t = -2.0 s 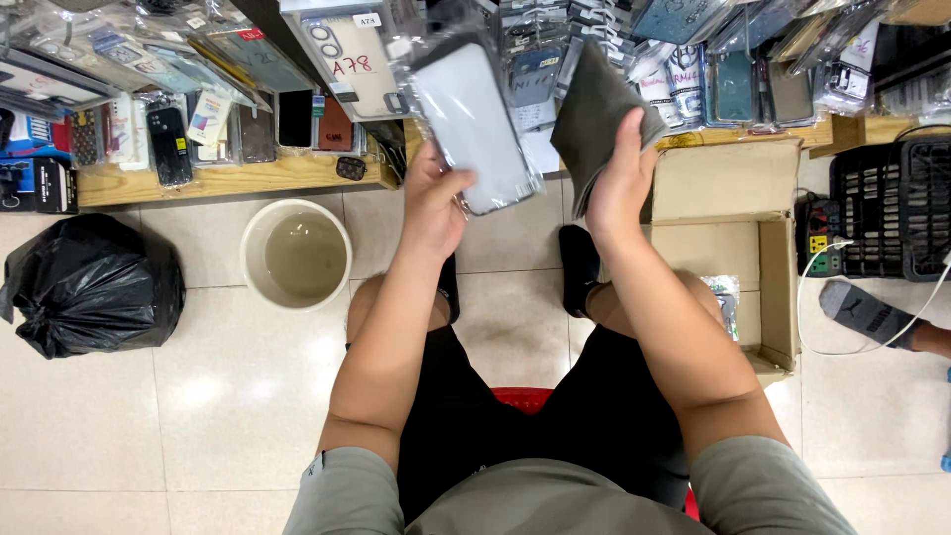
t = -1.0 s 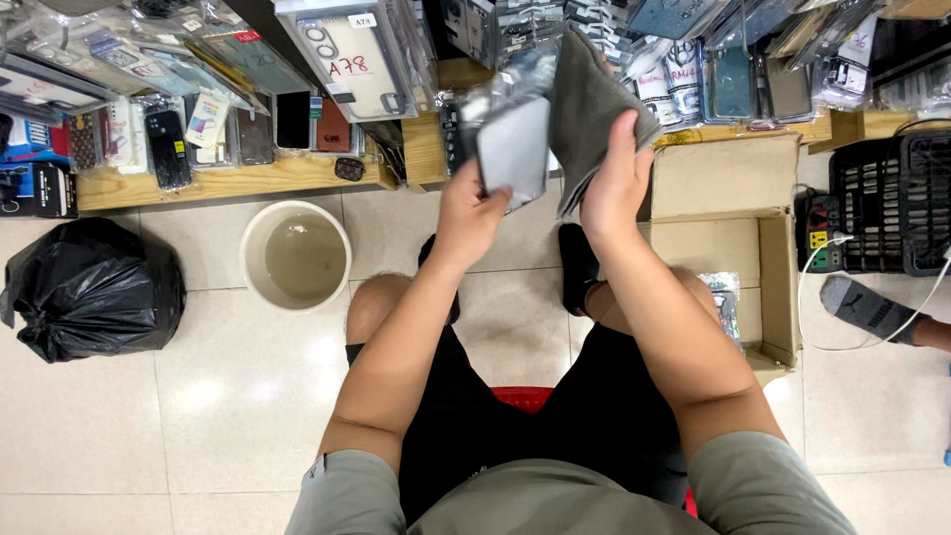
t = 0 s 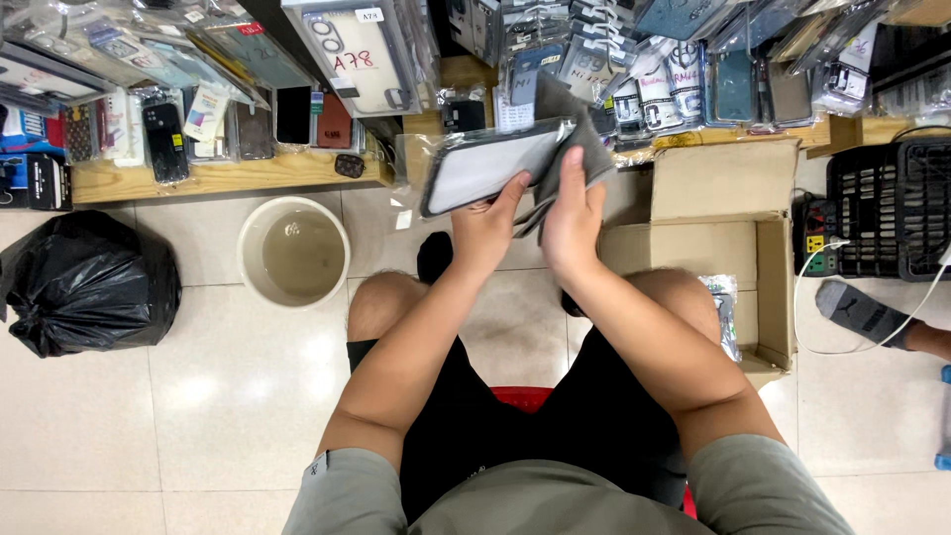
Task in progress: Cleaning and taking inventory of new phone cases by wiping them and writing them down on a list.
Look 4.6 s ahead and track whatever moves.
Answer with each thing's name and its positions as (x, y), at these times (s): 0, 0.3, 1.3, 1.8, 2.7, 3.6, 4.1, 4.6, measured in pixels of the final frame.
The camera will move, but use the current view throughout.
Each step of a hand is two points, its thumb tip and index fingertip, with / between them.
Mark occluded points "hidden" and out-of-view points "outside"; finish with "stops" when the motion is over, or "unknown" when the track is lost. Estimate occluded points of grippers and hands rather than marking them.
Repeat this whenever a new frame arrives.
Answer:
black phone case in clear plastic sleeve: (487, 166) (432, 137) (537, 172) (468, 113) hidden (473, 126) (496, 119) (493, 248)
grey cleaning cloth: (571, 146) (520, 182) (583, 134) (498, 177) (493, 185) (484, 196) (505, 176) (503, 177)
left hand: (532, 176)/(508, 151) (489, 158)/(460, 132) (529, 211)/(525, 208) (440, 149)/(472, 143) (473, 158)/(502, 150) (442, 156)/(497, 144) (459, 176)/(483, 127) (510, 202)/(512, 163)
right hand: (574, 146)/(571, 160) (532, 159)/(526, 151) (610, 133)/(597, 83) (465, 241)/(458, 191) (489, 243)/(476, 176) (468, 257)/(454, 188) (483, 247)/(467, 180) (494, 246)/(479, 176)

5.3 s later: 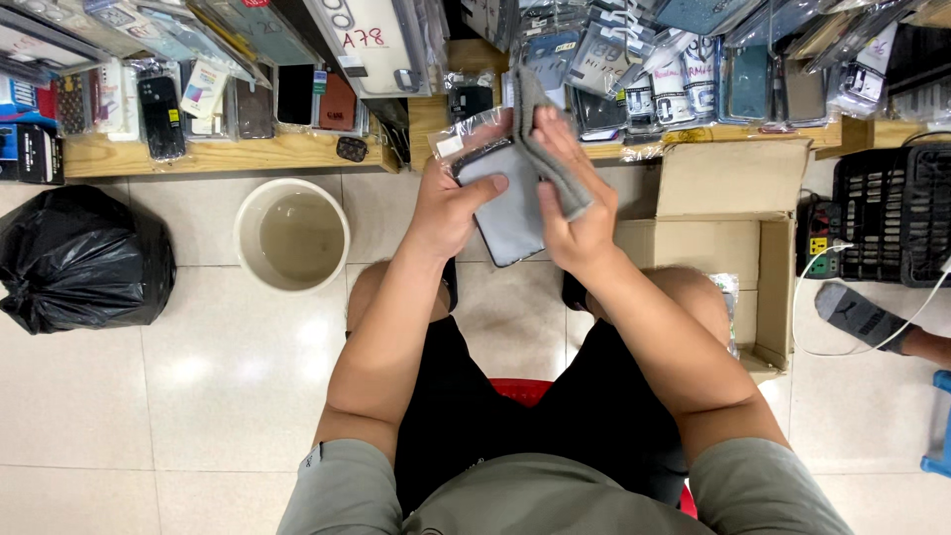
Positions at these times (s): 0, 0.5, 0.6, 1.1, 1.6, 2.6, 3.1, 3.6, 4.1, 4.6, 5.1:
black phone case in clear plastic sleeve: (507, 202) (506, 227) (507, 224) (512, 211) (504, 247) (503, 202) (505, 265) (511, 231) (504, 266) (502, 277) (497, 245)
grey cleaning cloth: (541, 146) (526, 135) (526, 135) (563, 128) (523, 148) (579, 142) (526, 155) (538, 148) (517, 157) (522, 173) (544, 163)
left hand: (508, 177)/(502, 125) (517, 178)/(508, 121) (515, 182)/(505, 123) (515, 183)/(505, 124) (519, 175)/(520, 139) (499, 175)/(490, 123) (514, 192)/(529, 150) (507, 202)/(514, 151) (516, 210)/(537, 158) (510, 211)/(530, 166) (489, 211)/(497, 149)
right hand: (545, 169)/(537, 128) (518, 176)/(522, 133) (518, 172)/(521, 132) (550, 166)/(552, 127) (502, 196)/(495, 160) (609, 134)/(584, 131) (493, 234)/(472, 163) (524, 192)/(513, 149) (502, 230)/(485, 157) (482, 230)/(464, 180) (559, 202)/(526, 167)

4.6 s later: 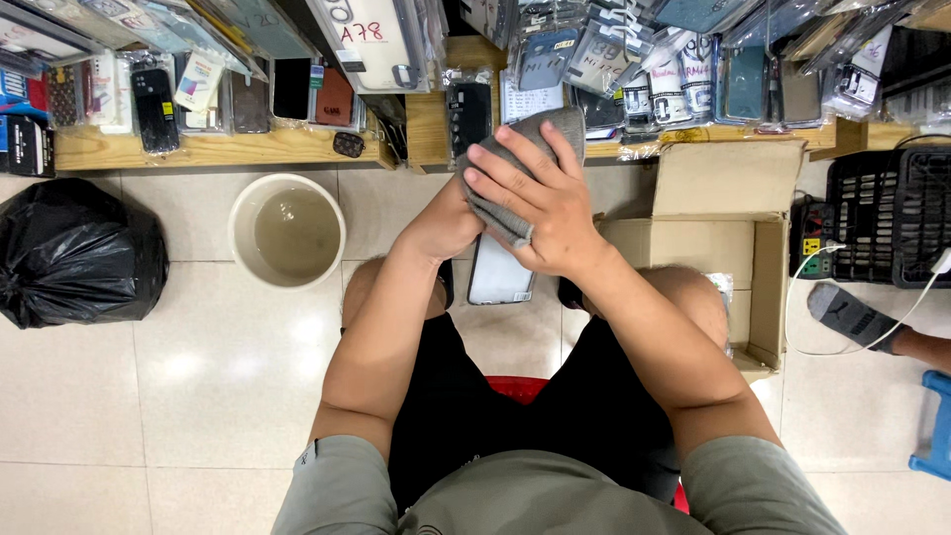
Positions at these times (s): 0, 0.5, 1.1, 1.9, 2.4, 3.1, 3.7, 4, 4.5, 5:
black phone case in clear plastic sleeve: (501, 270) (496, 239) (495, 199) (513, 210) (519, 256) (506, 203) (512, 235) (524, 222) (501, 184) (475, 143)
grey cleaning cloth: (523, 166) (544, 156) (544, 157) (588, 123) (521, 162) (589, 119) (521, 131) (561, 108) (543, 137) (551, 164)
left hand: (509, 205)/(531, 160) (489, 205)/(498, 142) (483, 174)/(483, 100) (507, 189)/(518, 109) (526, 212)/(550, 180) (497, 156)/(503, 110) (507, 175)/(520, 130) (531, 208)/(541, 132) (505, 152)/(508, 129) (455, 118)/(444, 88)
right hand: (482, 223)/(464, 172) (559, 196)/(527, 160) (545, 185)/(534, 140) (582, 139)/(566, 123) (513, 179)/(496, 129) (587, 129)/(569, 117) (502, 161)/(505, 110) (575, 118)/(563, 102) (537, 161)/(530, 117) (558, 126)/(555, 141)

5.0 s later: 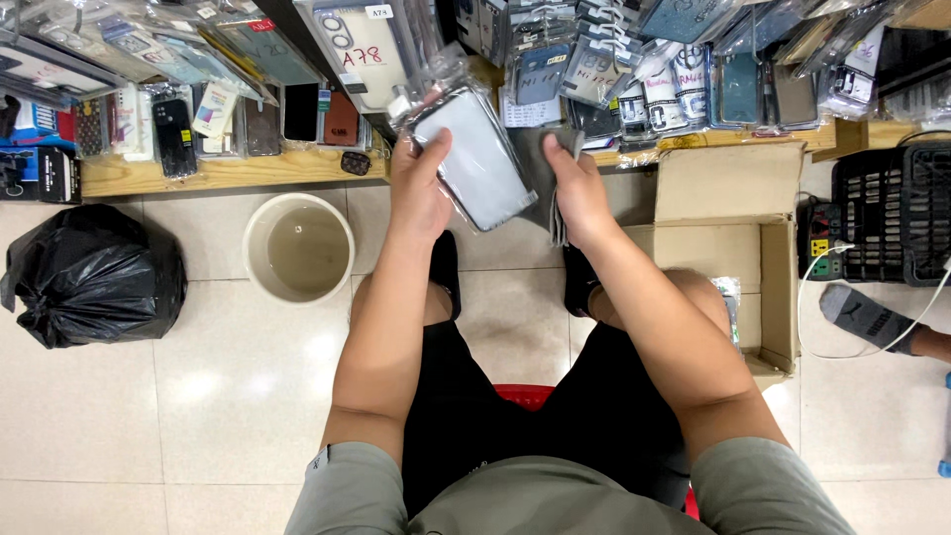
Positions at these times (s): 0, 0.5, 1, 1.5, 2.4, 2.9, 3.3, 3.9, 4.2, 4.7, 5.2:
black phone case in clear plastic sleeve: (471, 155) (460, 142) (429, 126) (507, 237) (513, 192) (456, 103) (433, 110) (466, 135) (479, 130) (483, 142) (459, 139)
grey cleaning cloth: (547, 172) (541, 185) (469, 207) (518, 156) (543, 123) (474, 192) (586, 155) (673, 146) (658, 121) (611, 64) (604, 71)
left hand: (451, 132)/(440, 105) (467, 154)/(452, 121) (405, 121)/(435, 92) (503, 162)/(533, 140) (513, 168)/(521, 132) (416, 136)/(424, 102) (397, 130)/(397, 98) (459, 152)/(438, 113) (474, 149)/(465, 102) (478, 162)/(470, 115) (454, 148)/(437, 112)
right hand: (551, 136)/(551, 151) (521, 151)/(522, 151) (441, 264)/(426, 215) (508, 205)/(505, 129) (541, 171)/(538, 100) (453, 249)/(437, 212) (620, 126)/(613, 128) (716, 120)/(696, 128) (690, 99)/(685, 100) (645, 81)/(646, 88) (568, 153)/(566, 161)

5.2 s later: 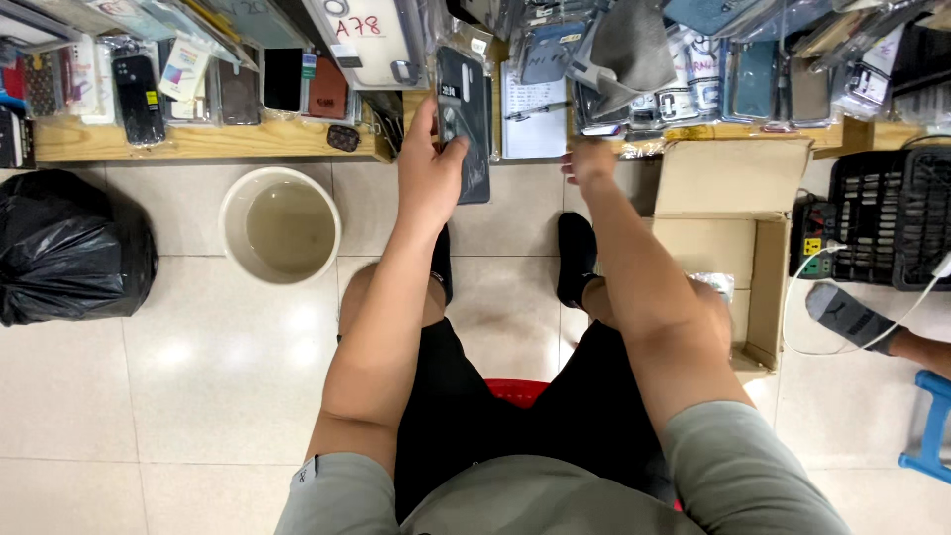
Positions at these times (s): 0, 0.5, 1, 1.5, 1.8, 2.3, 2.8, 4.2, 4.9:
black phone case in clear plastic sleeve: (464, 125) (450, 128) (484, 175) (438, 285) (434, 353) (418, 430) hidden hidden hidden
stack of bagged phone cases: hidden (477, 120) (508, 173) (511, 232) (484, 334) (406, 395) (410, 386) (480, 424) (492, 418)
left hand: (458, 135)/(440, 92) (445, 142)/(436, 94) (473, 180)/(468, 144) (415, 275)/(426, 261) (423, 353)/(408, 310) (432, 457)/(338, 416) (436, 412)/(357, 349) (450, 392)/(467, 401) (456, 388)/(468, 394)
right hand: (573, 139)/(570, 147) (474, 147)/(491, 156) (505, 157)/(503, 166) (519, 277)/(523, 265) (482, 387)/(481, 353) (424, 468)/(466, 381) (411, 443)/(429, 391) (510, 485)/(500, 453) (532, 465)/(490, 466)

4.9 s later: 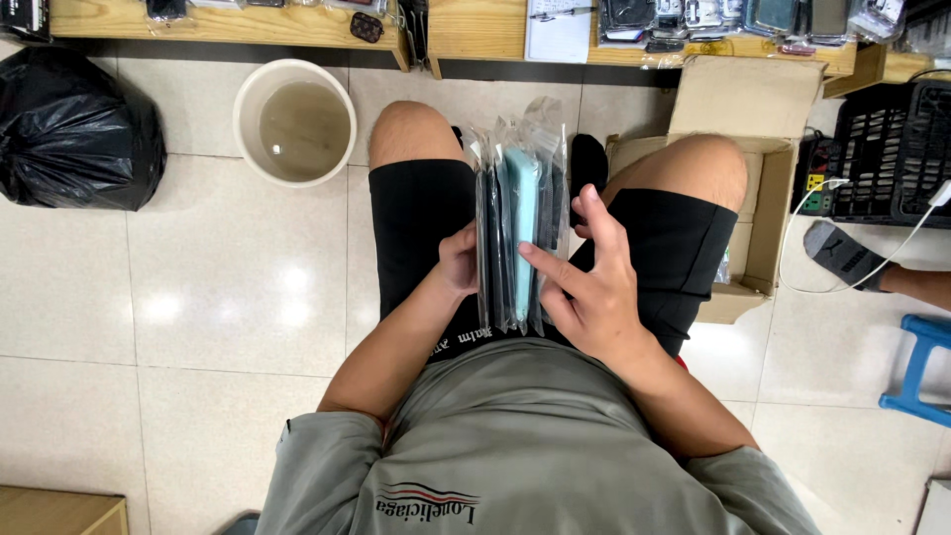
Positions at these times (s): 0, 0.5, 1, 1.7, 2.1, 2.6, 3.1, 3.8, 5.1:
stack of bagged phone cases: (520, 235) (528, 233) (530, 221) (465, 171) (455, 152) (458, 172) (455, 179) (457, 183) (489, 158)
open cardboard box: (734, 187) (734, 187) (734, 187) (734, 187) (723, 174) (718, 180) (715, 201) (704, 196) (704, 196)
yellow rubber band: hidden hidden hidden hidden hidden hidden hidden (697, 70) (710, 23)
left hand: (480, 231)/(490, 241) (486, 233)/(503, 237) (505, 236)/(514, 218) (476, 206)/(460, 174) (441, 174)/(442, 147) (445, 194)/(452, 180) (447, 205)/(447, 179) (447, 206)/(443, 180) (481, 166)/(485, 141)
right hand: (560, 265)/(523, 249) (528, 267)/(535, 240) (518, 269)/(528, 242) (677, 121)/(677, 81) (696, 87)/(714, 62) (676, 142)/(699, 95) (663, 150)/(659, 144) (707, 82)/(698, 79) (726, 2)/(727, 2)

